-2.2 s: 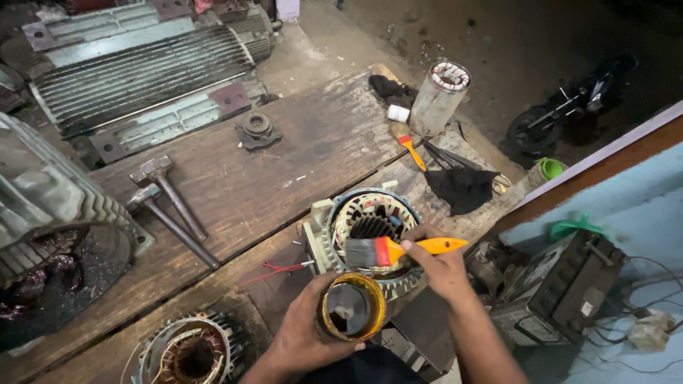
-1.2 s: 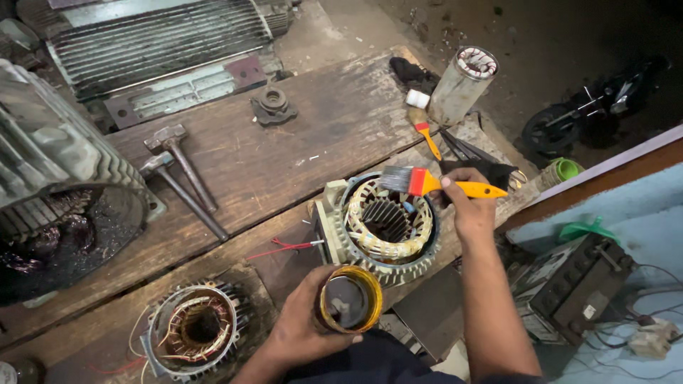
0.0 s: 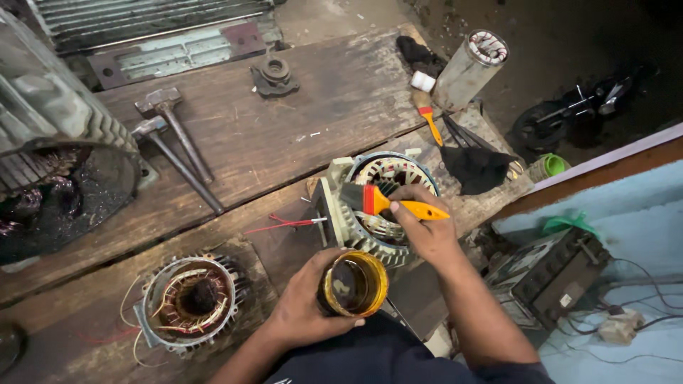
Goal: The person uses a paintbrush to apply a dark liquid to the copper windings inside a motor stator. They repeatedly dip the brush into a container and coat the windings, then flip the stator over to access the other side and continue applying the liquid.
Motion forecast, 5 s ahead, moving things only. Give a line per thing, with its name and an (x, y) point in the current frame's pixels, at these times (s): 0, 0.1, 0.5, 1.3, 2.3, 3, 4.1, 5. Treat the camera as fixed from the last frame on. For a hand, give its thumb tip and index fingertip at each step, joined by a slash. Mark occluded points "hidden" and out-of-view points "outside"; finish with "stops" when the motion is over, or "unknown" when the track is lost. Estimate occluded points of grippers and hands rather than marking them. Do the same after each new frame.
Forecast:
orange paintbrush with dark bristles: (388, 204) (395, 209) (389, 192) (422, 214) (482, 188) (431, 187) (452, 198) (460, 195)
yellow-rimmed varnish jar: (353, 285) (353, 285) (356, 286) (356, 286) (374, 283) (398, 285) (400, 283) (357, 306)
left hand: (360, 322)/(343, 248) (361, 323)/(344, 248) (362, 325)/(348, 250) (361, 324)/(347, 250) (387, 316)/(362, 248) (420, 316)/(386, 255) (426, 311)/(388, 255) (391, 326)/(342, 285)
right hand: (398, 206)/(397, 201) (406, 206)/(404, 201) (394, 190)/(395, 187) (428, 208)/(425, 207) (501, 183)/(496, 180) (452, 178)/(446, 175) (476, 194)/(462, 187) (485, 199)/(475, 191)

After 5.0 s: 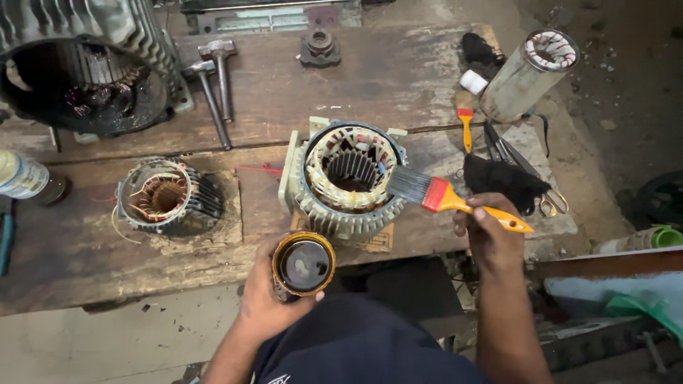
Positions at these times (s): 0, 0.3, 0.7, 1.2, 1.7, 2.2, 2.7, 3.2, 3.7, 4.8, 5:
orange paintbrush with dark bristles: (454, 201) (439, 213) (427, 228) (378, 257) (325, 265) (197, 264) (84, 243) (73, 251) (86, 257) stops
yellow-rimmed varnish jar: (302, 266) (297, 271) (285, 270) (265, 263) (260, 260) (169, 273) (74, 252) (79, 256) (88, 253) stops
pale green finned motor stator: (345, 179) (345, 179) (345, 179) (345, 179) (345, 179) (345, 179) (345, 179) (345, 179) (345, 179) (344, 200) (346, 194)
left hand: (319, 294)/(285, 235) (314, 298)/(282, 240) (299, 301)/(274, 236) (279, 293)/(263, 231) (277, 290)/(264, 230) (204, 289)/(162, 258) (122, 237)/(57, 241) (129, 248)/(53, 251) (171, 292)/(160, 300) (273, 228)/(279, 208) (274, 222)/(282, 206)
right hand: (482, 213)/(475, 202) (475, 228)/(464, 214) (463, 244)/(456, 228) (416, 276)/(416, 260) (364, 273)/(365, 259) (260, 250)/(247, 254) (162, 238)/(160, 223) (127, 251)/(133, 232) (191, 276)/(193, 267) (364, 245)/(396, 204) (367, 247)/(397, 198)

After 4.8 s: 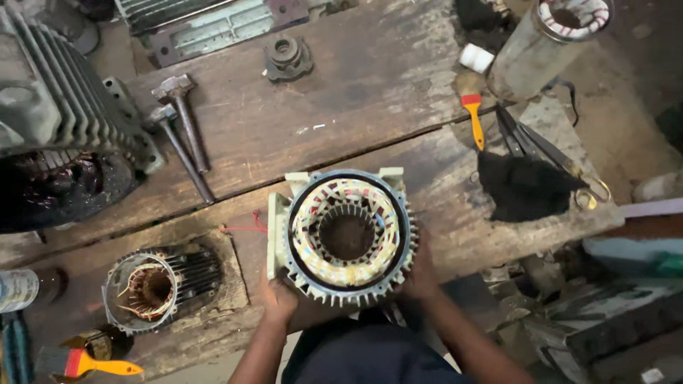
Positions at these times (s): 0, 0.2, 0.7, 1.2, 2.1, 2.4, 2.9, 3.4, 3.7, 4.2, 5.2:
pale green finned motor stator: (345, 238) (344, 235) (334, 174) (333, 131) (333, 128) (332, 121) (330, 126) (325, 125) (329, 116) (335, 98) (338, 97)
stained cardboard sheet: (354, 249) (354, 249) (354, 249) (354, 249) (352, 234) (353, 240) (356, 252) stops
left hand: (275, 279)/(280, 246) (275, 274)/(282, 244) (270, 164)/(278, 175) (282, 104)/(272, 131) (281, 134)/(284, 148) (275, 115)/(277, 129) (279, 125)/(271, 131) (307, 163)/(270, 133) (330, 159)/(275, 147) (318, 162)/(299, 162) (308, 144)/(293, 106)
right hand: (377, 271)/(405, 219) (380, 280)/(405, 213) (382, 155)/(395, 140) (370, 91)/(375, 112) (370, 277)/(398, 223) (383, 288)/(402, 236) (384, 287)/(407, 234) (325, 139)/(355, 101) (346, 112)/(356, 73) (307, 126)/(329, 81) (309, 102)/(328, 77)

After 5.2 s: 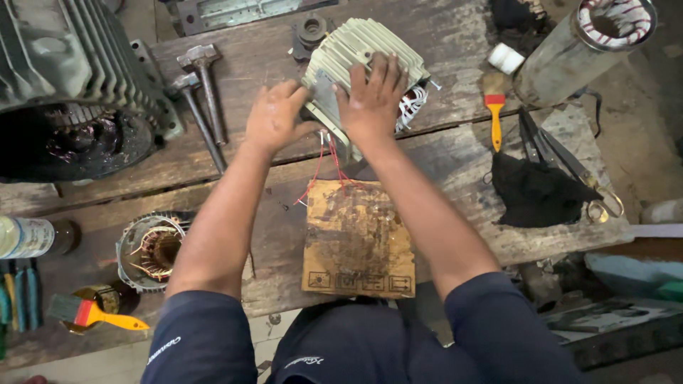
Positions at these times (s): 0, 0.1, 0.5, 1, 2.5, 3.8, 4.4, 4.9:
pale green finned motor stator: (363, 83) (364, 83) (366, 72) (363, 78) (366, 123) (367, 130) (358, 193) (362, 215)
left hand: (327, 127)/(316, 88) (324, 128)/(313, 89) (379, 127)/(353, 107) (377, 7)/outside (343, 52)/(358, 80) (331, 77)/(334, 94) (306, 178)/(294, 159) (307, 221)/(295, 195)
right hand: (332, 86)/(354, 62) (329, 87)/(347, 60) (349, 75)/(352, 20) (346, 63)/(384, 20) (405, 59)/(422, 61) (427, 103)/(441, 92) (427, 202)/(443, 184) (428, 241)/(443, 218)

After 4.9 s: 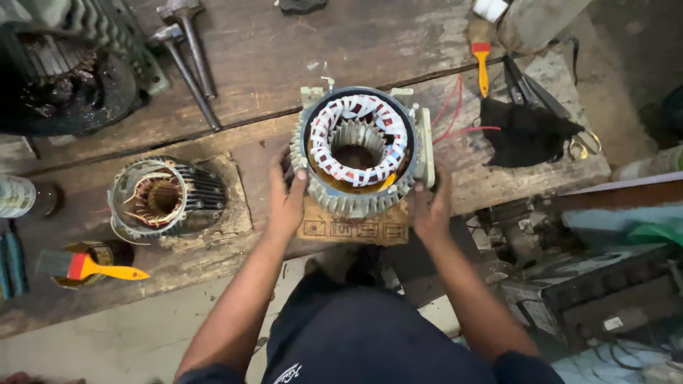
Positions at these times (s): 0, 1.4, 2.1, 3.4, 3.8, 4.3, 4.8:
orange paintbrush with dark bristles: (92, 268) (76, 269) (267, 250) (310, 138) (319, 127) (362, 128) (400, 136)
yellow-rimmed varnish jar: (93, 260) (85, 267) (178, 275) (295, 157) (292, 143) (294, 138) (290, 146)
left hand: (303, 170)/(288, 147) (132, 248)/(64, 242) (221, 291)/(160, 243) (308, 200)/(267, 121) (299, 182)/(265, 105) (303, 179)/(267, 104) (302, 191)/(262, 113)
right hand: (422, 185)/(435, 162) (125, 262)/(133, 236) (348, 247)/(346, 221) (331, 150)/(336, 141) (343, 138)/(350, 128) (391, 127)/(400, 119) (439, 135)/(443, 127)

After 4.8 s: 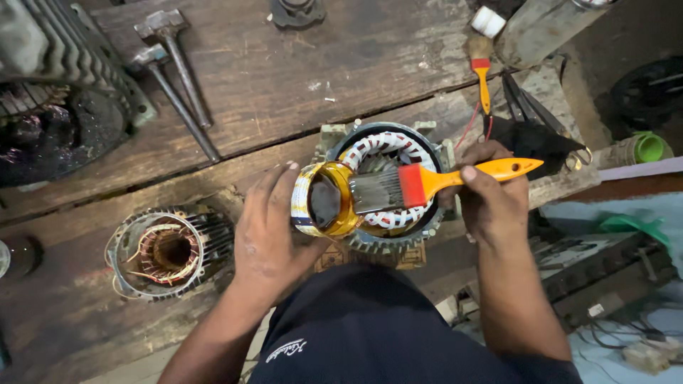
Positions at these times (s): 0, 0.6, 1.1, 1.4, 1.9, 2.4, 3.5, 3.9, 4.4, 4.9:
orange paintbrush with dark bristles: (438, 181) (428, 188) (432, 186) (421, 191) (393, 217) (393, 218) (425, 181) (427, 181) (400, 186) (401, 174)
yellow-rimmed varnish jar: (327, 199) (305, 195) (297, 190) (303, 191) (308, 190) (316, 190) (311, 191) (317, 204) (307, 230) (303, 230)
left hand: (330, 236)/(293, 164) (312, 229)/(272, 164) (314, 221)/(259, 161) (319, 227)/(264, 164) (322, 222)/(266, 160) (325, 222)/(276, 159) (331, 224)/(275, 157) (335, 231)/(282, 171) (337, 245)/(273, 205) (333, 242)/(268, 204)
right hand: (470, 172)/(470, 162) (451, 180)/(451, 172) (448, 180)/(449, 172) (435, 190)/(439, 180) (399, 225)/(399, 215) (395, 226)/(396, 220) (438, 182)/(441, 176) (433, 186)/(432, 177) (403, 181)/(401, 177) (401, 171)/(398, 167)

